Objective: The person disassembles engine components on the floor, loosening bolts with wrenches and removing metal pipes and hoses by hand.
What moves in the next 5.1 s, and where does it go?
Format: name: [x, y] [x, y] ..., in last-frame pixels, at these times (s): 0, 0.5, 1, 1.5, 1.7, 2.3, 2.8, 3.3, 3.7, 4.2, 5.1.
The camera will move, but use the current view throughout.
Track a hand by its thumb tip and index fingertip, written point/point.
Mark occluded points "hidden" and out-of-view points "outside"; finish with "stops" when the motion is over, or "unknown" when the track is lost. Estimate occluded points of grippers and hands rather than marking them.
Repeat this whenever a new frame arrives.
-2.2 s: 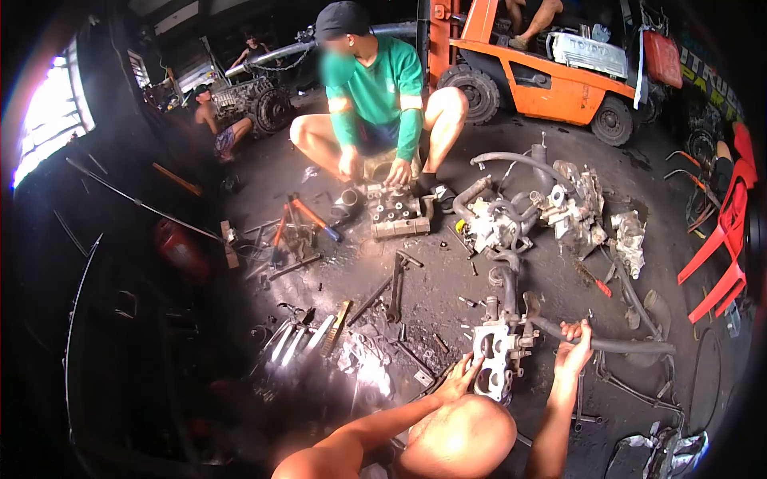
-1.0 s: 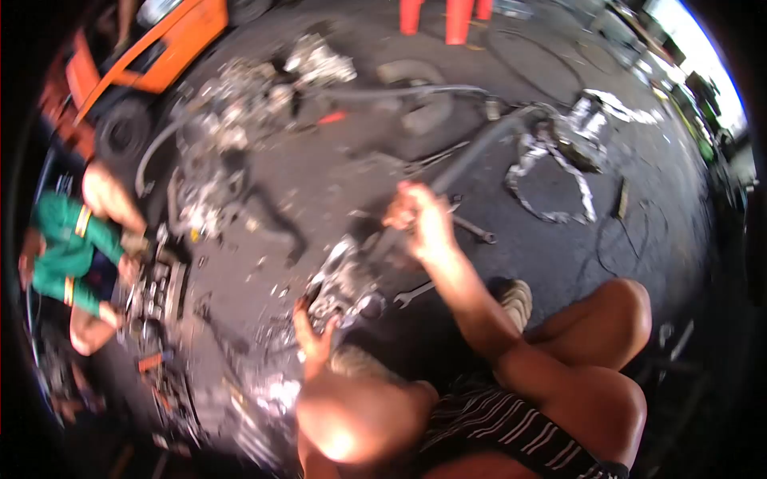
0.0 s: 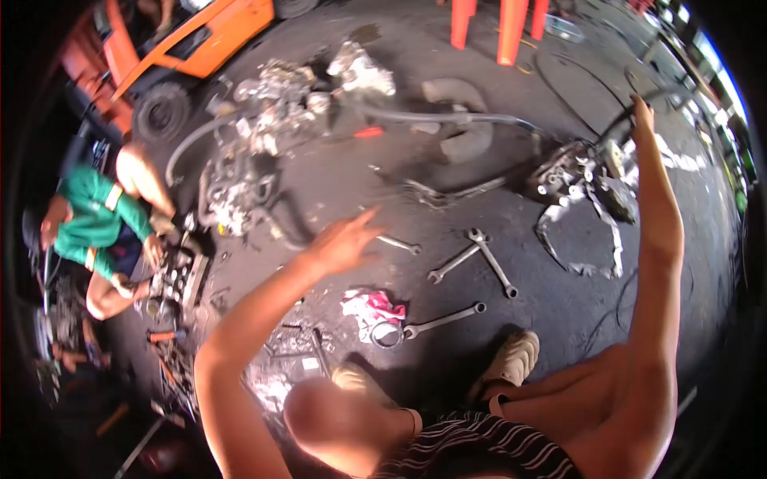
engine housing with thick hoses and dipstick tube: [237, 201] [237, 201] [237, 201] [228, 206] [229, 212] [284, 266] [272, 278] [267, 278] [263, 272] [273, 272] [316, 306]
aluminium throttle body with long thin hose: [276, 114] [276, 114] [276, 114] [276, 114] [276, 114] [304, 154] [275, 190] [302, 177] [336, 150] [327, 158] [327, 158]
left hand: [380, 257]/[388, 225] [283, 286]/[272, 278] [266, 227]/[269, 233] [268, 238]/[270, 238] [275, 244]/[277, 247] [324, 344]/[314, 328] [328, 330]/[310, 310] [278, 309]/[274, 303] [259, 301]/[241, 292] [271, 256]/[260, 254] [326, 284]/[314, 273]
right hand: [629, 85]/[628, 93] [454, 221]/[444, 206] [304, 290]/[297, 264] [297, 290]/[306, 287] [306, 298]/[315, 297] [453, 324]/[452, 319] [343, 298]/[346, 294] [391, 205]/[404, 189] [428, 87]/[419, 71] [417, 284]/[401, 261] [499, 272]/[506, 259]

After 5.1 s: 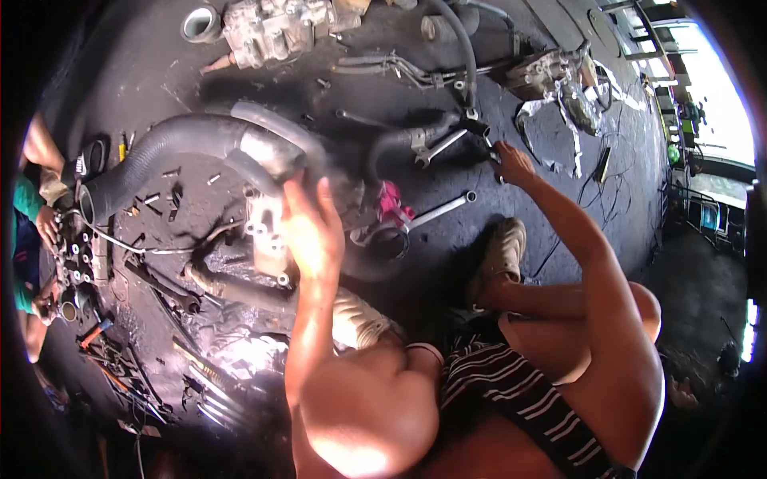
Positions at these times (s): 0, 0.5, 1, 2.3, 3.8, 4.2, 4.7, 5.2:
large steel combination wrench: [439, 212] [447, 215] [329, 217] [206, 219] [206, 223] stops
large steel combination wrench: [491, 150] [491, 150] hidden hidden hidden [512, 139] [530, 80] [267, 115]
left hand: [327, 176]/[300, 164] [308, 242]/[276, 210] [302, 296]/[286, 285] [186, 212]/[196, 205] [198, 218]/[204, 213] [196, 221]/[201, 212] [192, 221]/[198, 213] [174, 234]/[184, 223]
right hand: [490, 160]/[495, 147] [481, 213]/[468, 202] [408, 241]/[419, 241] [374, 167]/[369, 159] [491, 151]/[496, 143] [511, 137]/[508, 130] [575, 99]/[492, 61] [380, 132]/[299, 70]

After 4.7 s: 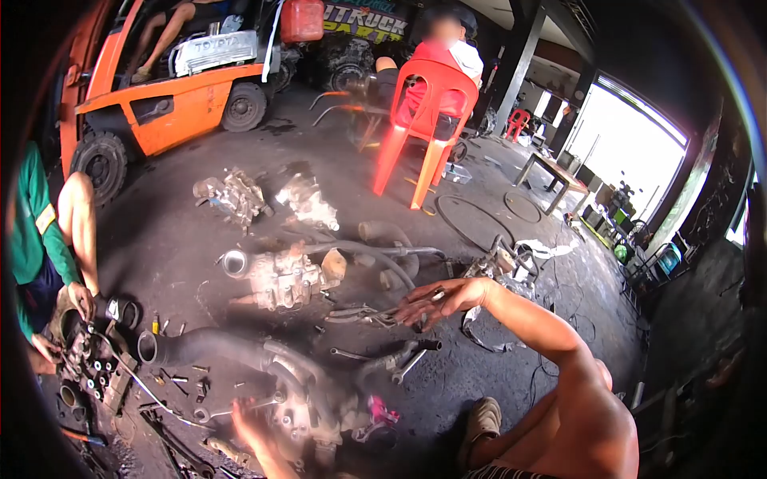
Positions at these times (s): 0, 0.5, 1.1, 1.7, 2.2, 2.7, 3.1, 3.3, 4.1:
large steel combination wrench: [413, 311] [322, 337] [336, 349] [345, 352] [353, 353] stops
left hand: [234, 400]/[237, 398] [220, 403]/[227, 399] [178, 402]/[193, 404] [178, 392]/[192, 399] [181, 398]/[195, 405] stops
right hand: [440, 308]/[405, 306] [363, 346]/[327, 321] [359, 348]/[337, 337] [369, 352]/[350, 343] [375, 353]/[357, 344] unknown

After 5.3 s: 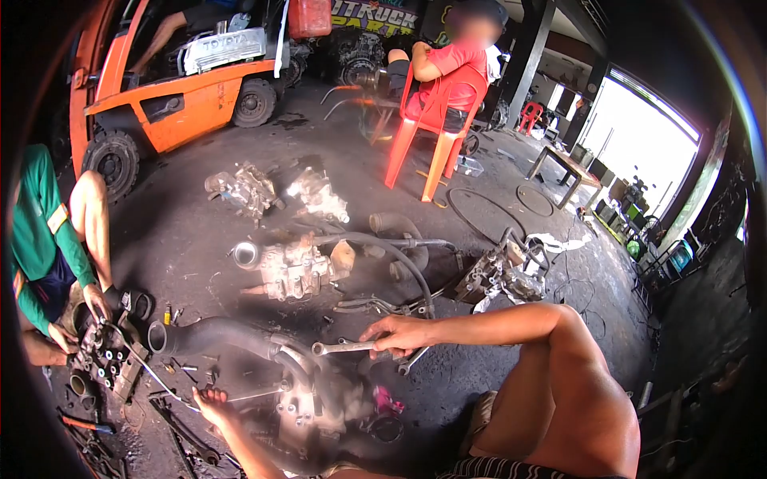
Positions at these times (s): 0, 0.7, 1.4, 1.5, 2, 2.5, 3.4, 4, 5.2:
large steel combination wrench: [356, 346] [357, 348] [357, 347] [357, 347] [357, 348] [321, 308] [241, 389] [211, 358] [236, 369]
left hand: [191, 384]/[203, 393] [191, 384]/[203, 393] [191, 384]/[204, 393] [191, 384]/[204, 394] [191, 385]/[204, 394] [192, 386]/[205, 392] [191, 389]/[208, 392] [194, 397]/[215, 397] [207, 411]/[216, 409]
right hand: [376, 347]/[361, 339] [380, 350]/[361, 344] [378, 353]/[361, 345] [378, 354]/[361, 345] [380, 355]/[361, 346] [339, 312]/[326, 307] [241, 367]/[241, 369] [225, 368]/[227, 369] [246, 376]/[251, 379]

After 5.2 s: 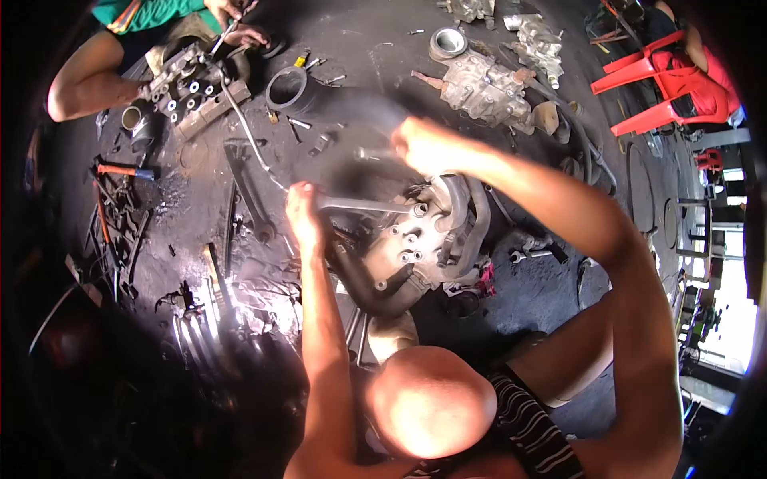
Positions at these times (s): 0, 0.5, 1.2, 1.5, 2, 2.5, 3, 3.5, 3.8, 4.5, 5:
large steel combination wrench: [362, 206] [356, 217] [386, 251] [393, 247] [409, 236] [396, 189] [391, 182] [398, 186] [403, 189] [414, 197] [404, 159]
large steel combination wrench: [393, 154] [420, 153] [471, 152] [566, 239] [524, 313] stops
left hand: [306, 185]/[318, 186] [305, 202]/[312, 196] [340, 277]/[352, 277] [364, 279]/[363, 289] [390, 253]/[371, 259] [393, 177]/[368, 158] [395, 172]/[375, 153] [363, 231]/[344, 232] [445, 280]/[442, 279] [397, 191]/[366, 201] [400, 147]/[375, 133]
right hand: [400, 170]/[399, 175] [397, 165]/[391, 169] [508, 178]/[492, 172] [590, 256]/[580, 259] [538, 323]/[535, 312] [590, 284]/[586, 270] [540, 238]/[540, 223] [519, 244]/[526, 223] [518, 244]/[523, 223] [513, 255]/[519, 232] [477, 184]/[494, 150]

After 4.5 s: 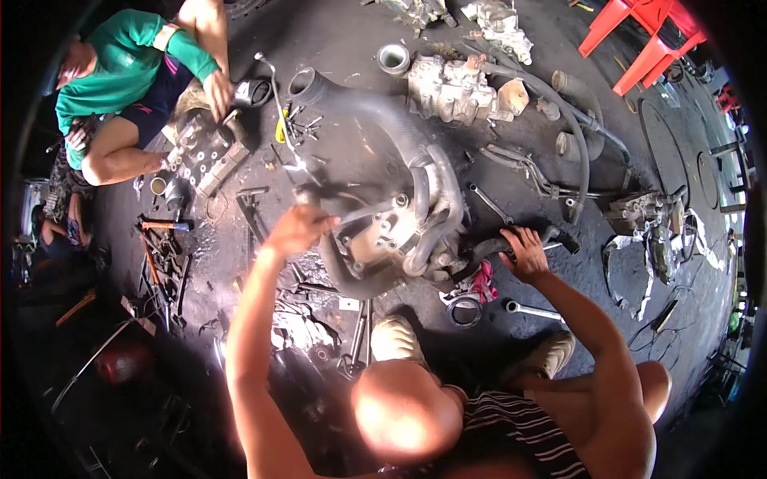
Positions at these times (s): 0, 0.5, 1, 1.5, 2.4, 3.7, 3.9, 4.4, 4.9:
engine housing with thick hoses and dipstick tube: [398, 230] [398, 230] [391, 242] [394, 247] [388, 246] [401, 248] [395, 245] stops
large steel combination wrench: [362, 214] [362, 182] [359, 187] [360, 233] [350, 193] [362, 232] stops
left hand: [339, 213]/[323, 226] [352, 172]/[334, 165] [352, 177]/[334, 168] [349, 240]/[332, 251] [339, 186]/[316, 185] [351, 248]/[335, 245] [350, 237]/[333, 244] [349, 237]/[331, 250] [349, 234]/[330, 249]
right hand: [501, 252]/[503, 226] [400, 190]/[408, 153] [392, 207]/[396, 204] [389, 206]/[393, 202] [388, 197]/[390, 191] [383, 207]/[391, 208] stops

